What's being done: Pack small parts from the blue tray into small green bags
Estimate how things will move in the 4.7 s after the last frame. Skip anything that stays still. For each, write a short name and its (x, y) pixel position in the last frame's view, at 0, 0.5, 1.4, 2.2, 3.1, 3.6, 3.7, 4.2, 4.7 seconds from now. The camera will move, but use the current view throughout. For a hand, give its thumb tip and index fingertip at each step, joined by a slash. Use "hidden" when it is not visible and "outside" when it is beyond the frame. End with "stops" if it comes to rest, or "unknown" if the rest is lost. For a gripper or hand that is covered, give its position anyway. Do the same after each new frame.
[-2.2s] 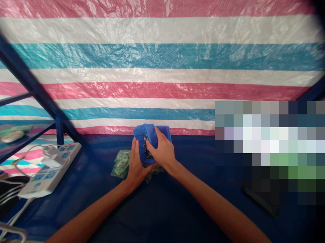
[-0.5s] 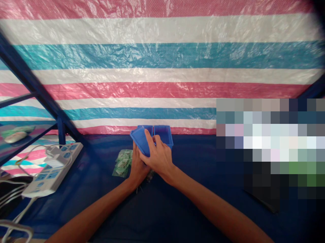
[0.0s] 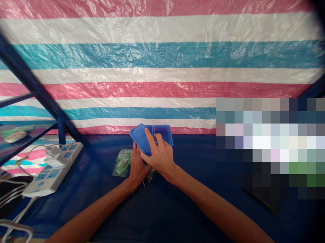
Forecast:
blue plastic tray: (142, 139) (143, 138) (151, 134) (122, 133) (128, 137) stops
pile of small green bags: (123, 164) (123, 164) (123, 164) (123, 164) (123, 164) (123, 164) (123, 164) (134, 160) (135, 162)
right hand: (144, 149)/(146, 129) (144, 148)/(148, 128) (157, 132)/(163, 122) (162, 134)/(158, 134) (162, 149)/(163, 141) (150, 184)/(151, 158) (152, 183)/(153, 159) (149, 194)/(152, 160) (146, 180)/(148, 154)

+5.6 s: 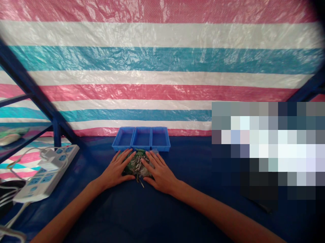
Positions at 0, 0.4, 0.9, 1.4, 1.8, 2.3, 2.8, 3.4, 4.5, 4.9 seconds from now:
left hand: (134, 178)/(136, 154) (133, 181)/(138, 158) (135, 179)/(139, 156) (134, 174)/(138, 156) (132, 173)/(137, 156) (136, 186)/(140, 159) (137, 178)/(140, 156) (136, 173)/(139, 155) (135, 168)/(136, 151) (129, 154)/(131, 149)
right hand: (145, 180)/(142, 161) (138, 190)/(141, 160) (141, 178)/(143, 155) (142, 177)/(144, 155) (143, 178)/(144, 156) (143, 191)/(144, 161) unknown

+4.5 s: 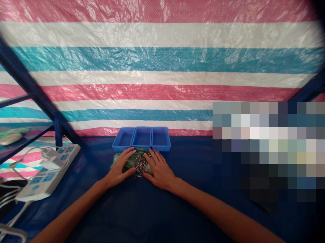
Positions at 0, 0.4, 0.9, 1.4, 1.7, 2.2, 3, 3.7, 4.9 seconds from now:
left hand: (135, 168)/(137, 151) (130, 154)/(132, 148) (133, 145)/(133, 144) (136, 151)/(134, 153) (138, 153)/(137, 156) (135, 147)/(135, 146) (135, 148)/(133, 143) (131, 147)/(139, 149) (138, 153)/(139, 150)
right hand: (145, 175)/(145, 155) (144, 176)/(145, 155) (148, 157)/(146, 153) (152, 156)/(150, 155) (153, 157)/(150, 157) (152, 153)/(150, 144) (151, 149)/(146, 143) (149, 151)/(147, 152) (150, 150)/(148, 150)

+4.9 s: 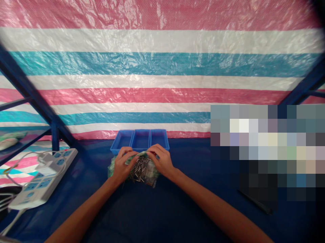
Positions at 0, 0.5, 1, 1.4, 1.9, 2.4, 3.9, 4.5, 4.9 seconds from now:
left hand: (136, 157)/(138, 153) (132, 154)/(132, 151) (132, 156)/(135, 151) (134, 158)/(135, 155) (133, 155)/(132, 151) (138, 157)/(139, 156) (136, 158)/(134, 155) (136, 157)/(137, 152) (137, 157)/(138, 154)
right hand: (149, 153)/(146, 154) (146, 153)/(144, 150) (148, 153)/(141, 151) (145, 156)/(143, 151) (146, 155)/(140, 151) (143, 157)/(141, 151) (144, 154)/(143, 154) stops

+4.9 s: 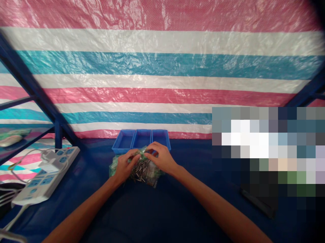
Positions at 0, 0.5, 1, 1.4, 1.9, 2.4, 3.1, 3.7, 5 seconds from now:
small green bag: (143, 153) (143, 143) stops
left hand: (138, 156)/(140, 153) (130, 153)/(130, 148) (137, 153)/(138, 151) (136, 153)/(137, 151) (137, 156)/(135, 148) (139, 156)/(135, 147) (134, 152)/(139, 153) (138, 155)/(137, 154) (140, 157)/(140, 159)
right hand: (145, 155)/(145, 153) (150, 146)/(150, 139) (150, 155)/(148, 152) (146, 153)/(144, 154) (147, 153)/(144, 149) (145, 156)/(144, 154) (149, 154)/(147, 153) (145, 157)/(148, 161) (148, 152)/(150, 155)

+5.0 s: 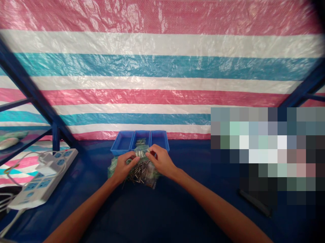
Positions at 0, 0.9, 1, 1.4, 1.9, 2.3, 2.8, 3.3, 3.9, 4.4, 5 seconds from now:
small green bag: (142, 152) (141, 155) (141, 153) (141, 151) (139, 158) (143, 149) (142, 143) stops
left hand: (139, 158)/(139, 160) (131, 152)/(135, 152) (136, 155)/(138, 151) (138, 156)/(138, 154) (130, 150)/(132, 147) (131, 151)/(133, 151) (134, 154)/(136, 154) (136, 155)/(139, 156) (139, 157)/(140, 151) (135, 155)/(136, 154) (136, 156)/(137, 158)
right hand: (147, 154)/(149, 157) (148, 153)/(147, 154) (148, 153)/(148, 153) (152, 151)/(146, 146) (146, 157)/(145, 156) (148, 152)/(146, 148) (153, 157)/(152, 157) (151, 161)/(152, 160) (149, 157)/(149, 156) (144, 155)/(145, 153) (144, 154)/(143, 152)

